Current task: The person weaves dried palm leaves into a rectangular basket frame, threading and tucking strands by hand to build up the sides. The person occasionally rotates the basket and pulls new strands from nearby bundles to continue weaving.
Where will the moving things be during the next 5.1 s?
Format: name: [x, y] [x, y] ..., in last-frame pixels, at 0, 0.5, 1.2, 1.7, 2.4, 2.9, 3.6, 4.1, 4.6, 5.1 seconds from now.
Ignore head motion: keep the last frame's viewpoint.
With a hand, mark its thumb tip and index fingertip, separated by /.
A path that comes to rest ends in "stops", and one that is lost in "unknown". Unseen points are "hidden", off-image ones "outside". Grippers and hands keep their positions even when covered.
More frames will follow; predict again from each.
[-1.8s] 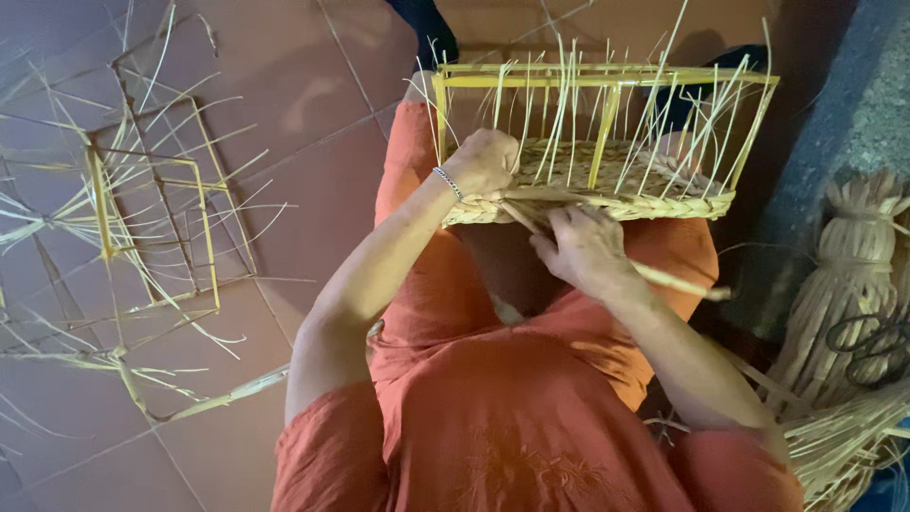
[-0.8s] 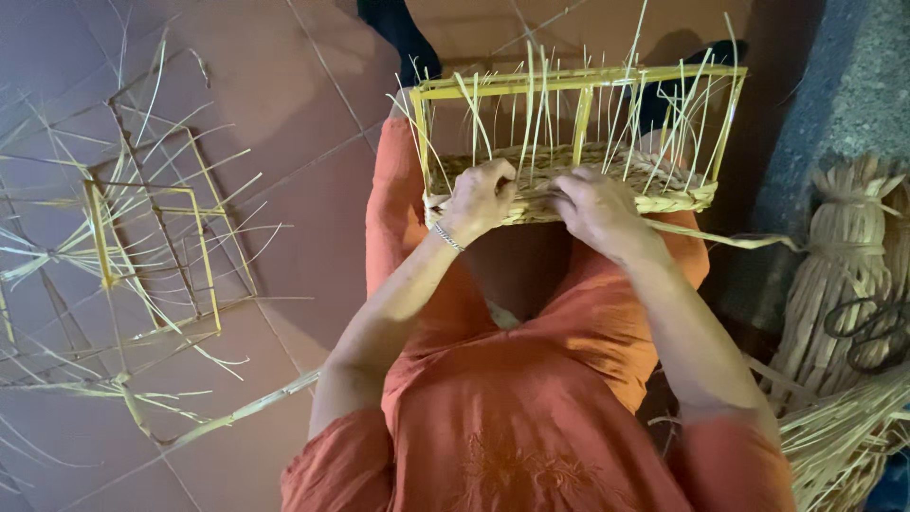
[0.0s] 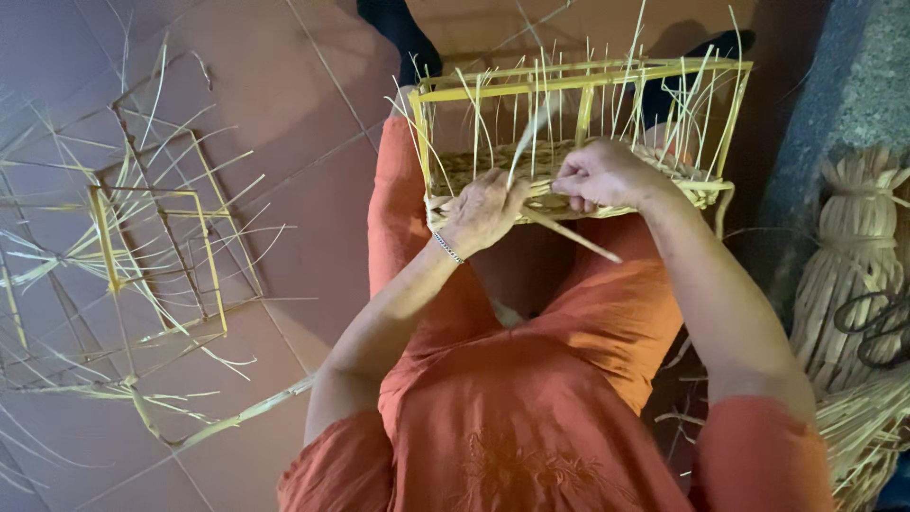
rectangular woven basket with yellow frame: [576, 142] [574, 146] [574, 148] [573, 144] [571, 146] [570, 146] [578, 143] [545, 157] [505, 153] [502, 149]
black scissors: [874, 326] [874, 326] [874, 326] [874, 326] [874, 326] [874, 326] [874, 326] [874, 326] [874, 326] [891, 335]
long tapering dried leaf strand: [690, 185] [676, 186] [683, 196] [671, 191] [703, 247] [659, 232] [656, 257] stops
short dried leaf strand: [569, 235] [549, 227] [570, 192] [556, 215] [587, 241] [555, 216] [598, 254] stops
left hand: [525, 193]/[516, 185] [510, 210]/[507, 202] [503, 181]/[507, 156] [516, 187]/[522, 180] [533, 192]/[529, 185] [528, 193]/[523, 188] [414, 187]/[411, 173] [404, 209]/[407, 190] [389, 212]/[390, 198] [387, 215]/[394, 191]
right hand: [556, 187]/[563, 190] [530, 191]/[553, 179] [567, 174]/[578, 187] [557, 222]/[558, 214] [557, 189]/[561, 188] [550, 187]/[570, 178] [712, 180]/[735, 168] [661, 215]/[698, 189] [746, 271]/[769, 262] [828, 328]/[882, 329]

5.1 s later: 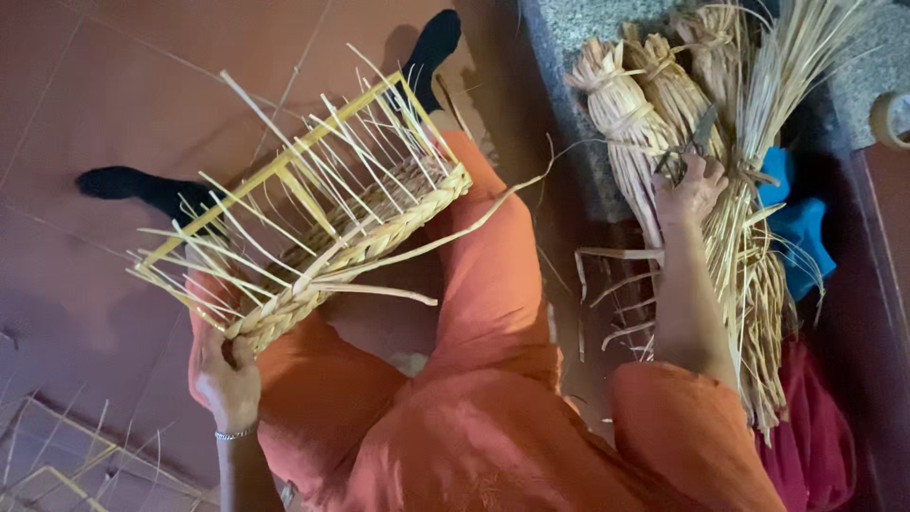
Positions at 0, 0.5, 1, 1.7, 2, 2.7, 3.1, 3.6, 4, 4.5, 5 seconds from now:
tied bundle of thin pale strips: [746, 199] [765, 198] [801, 228] [806, 216] stops
pale bundle of wide dried leaves: [637, 142] [637, 142] [637, 142] [647, 157] [629, 161] [614, 83] stops
golden bundle of wide dried leaves: [682, 100] [682, 100] [682, 100] [682, 100] [682, 100] [724, 107] [697, 181] [696, 169] [676, 169] [676, 181] [687, 188]
black scissors: [692, 154] hidden hidden [745, 197] stops
long wide golden leaf strand: hidden hidden hidden hidden hidden hidden hidden hidden [708, 164] [739, 179] [504, 195]
left hand: [236, 341]/[226, 318] [232, 346]/[223, 320] [226, 348]/[213, 319] [253, 322]/[248, 315] [340, 286]/[342, 279] [363, 285]/[368, 277] [502, 243]/[513, 235] [583, 158]/[610, 104] [567, 155]/[605, 125] [571, 170]/[599, 124] [395, 180]/[402, 172]
right hand: [656, 175]/[688, 151] [713, 204]/[719, 190] [743, 209]/[747, 200] [596, 148]/[650, 106] [609, 138]/[637, 121] [696, 124]/[729, 109] [637, 165]/[656, 155] [651, 166]/[654, 166] [665, 177]/[676, 181] [746, 233]/[746, 235] [588, 206]/[588, 190]

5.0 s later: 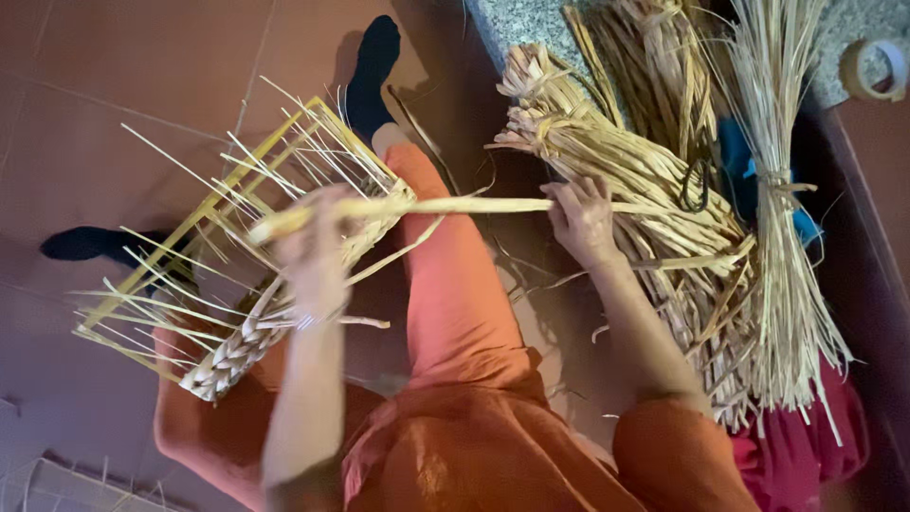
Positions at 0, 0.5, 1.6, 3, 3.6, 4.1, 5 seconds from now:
golden bundle of wide dried leaves: [647, 185] [647, 185] [641, 194] [625, 182] [641, 184] [613, 159] [613, 159]
long wide golden leaf strand: [455, 206] [441, 336] [511, 262] [510, 222] [446, 325] [472, 347] [390, 291]
crinkled dried leaf binding strand: [547, 131] [547, 131] [557, 127] [488, 86] [304, 201] [486, 314] hidden
left hand: [334, 208]/[343, 199] [258, 341]/[268, 327] [546, 152]/[542, 151] [446, 91]/[447, 92] [349, 239]/[357, 242] [429, 274]/[431, 258] [358, 294]/[373, 279]
right hand: [549, 204]/[545, 189] [576, 239]/[566, 198] [562, 176]/[592, 143] [581, 174]/[596, 146] [574, 131]/[615, 73] [522, 286]/[523, 299] [407, 289]/[393, 268]

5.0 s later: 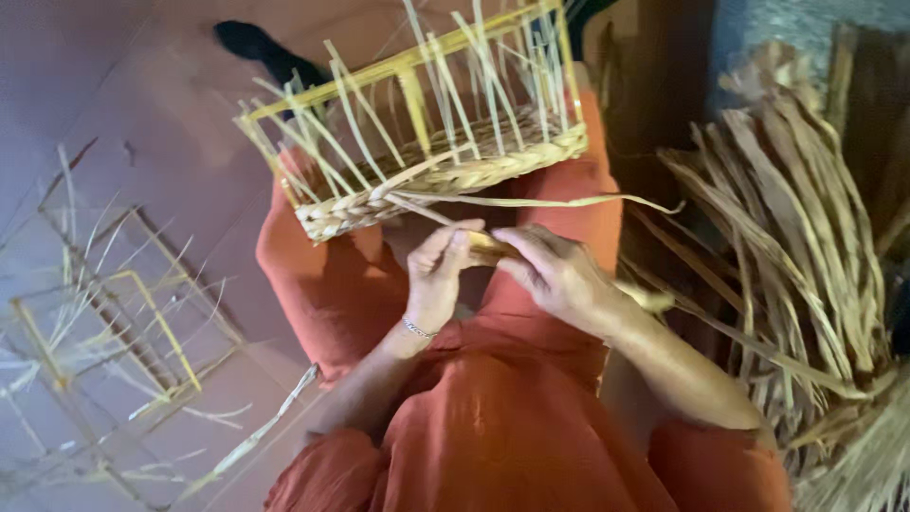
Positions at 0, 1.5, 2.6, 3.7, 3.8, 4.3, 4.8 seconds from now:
rectangular woven basket with yellow frame: [419, 125] [420, 110] [434, 112] [425, 110] [423, 109] [438, 113] [430, 114]
long tapering dried leaf strand: [533, 202] [531, 184] [558, 182] hidden hidden hidden hidden
short dried leaf strand: [424, 210] [465, 218] hidden hidden hidden hidden hidden
long wide golden leaf strand: [491, 246] [555, 161] [545, 150] [495, 188] [469, 185] [504, 210] [496, 189]
left hand: [458, 232]/[477, 225] [412, 199]/[409, 195] [416, 177]/[430, 160] [435, 171]/[429, 162] [438, 175]/[429, 172] [438, 160]/[428, 157] [438, 153]/[422, 130]
right hand: [512, 254]/[511, 227] [431, 179]/[445, 165] [475, 209]/[487, 188] [477, 154]/[492, 143] [464, 165]/[481, 143] [468, 172]/[487, 166] [491, 169]/[504, 169]

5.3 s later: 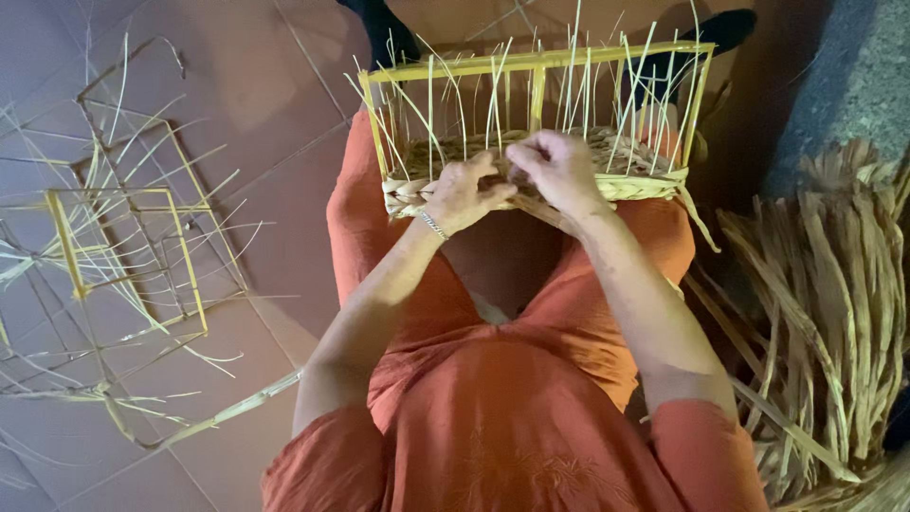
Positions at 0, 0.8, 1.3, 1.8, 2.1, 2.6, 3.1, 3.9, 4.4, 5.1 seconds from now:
long wide golden leaf strand: [555, 216] [630, 233] [609, 7] [528, 40] [554, 28] [508, 75] [518, 90] [484, 84] [510, 84] [627, 176]
left hand: [504, 189]/[493, 180] [503, 178]/[521, 162] [503, 158]/[501, 132] [524, 168]/[520, 172] [476, 165]/[489, 145] [376, 152]/[376, 141] [381, 151]/[379, 144] [474, 103]/[444, 66] [525, 112]/[529, 104] [509, 86]/[509, 86]
right hand: [513, 155]/[514, 158] [608, 224]/[607, 213] [542, 140]/[549, 118] [529, 127]/[532, 106] [550, 124]/[546, 129] [560, 150]/[556, 142] [599, 174]/[589, 185] [586, 165]/[588, 175] [592, 201]/[592, 196] [684, 219]/[671, 227]

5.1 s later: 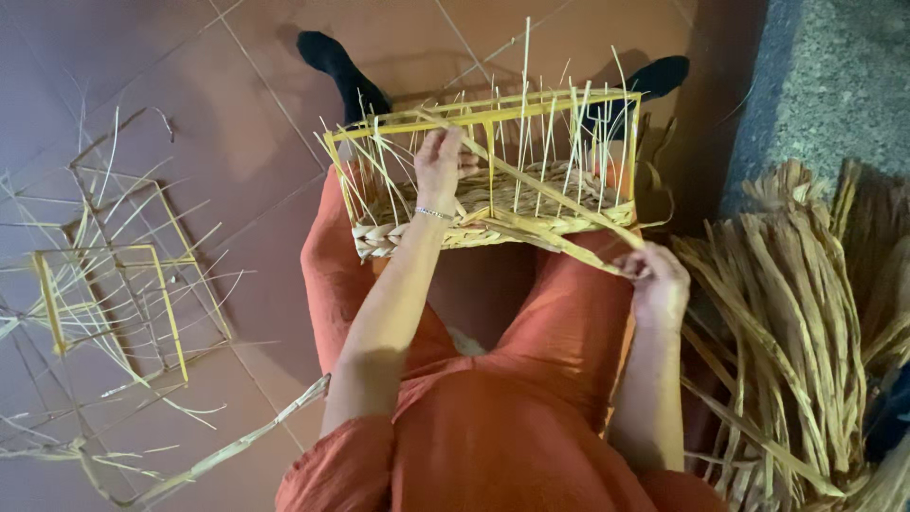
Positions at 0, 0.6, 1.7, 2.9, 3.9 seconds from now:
long wide golden leaf strand: [583, 210] [705, 290] [721, 273] stops
left hand: [471, 136]/[472, 135] [493, 149]/[500, 151] [546, 116]/[538, 130] [470, 117]/[459, 137] [475, 174]/[478, 182]
right hand: [643, 248]/[632, 256] [747, 280]/[723, 286] [557, 188]/[569, 195] [560, 185]/[573, 194] [554, 218]/[561, 206]

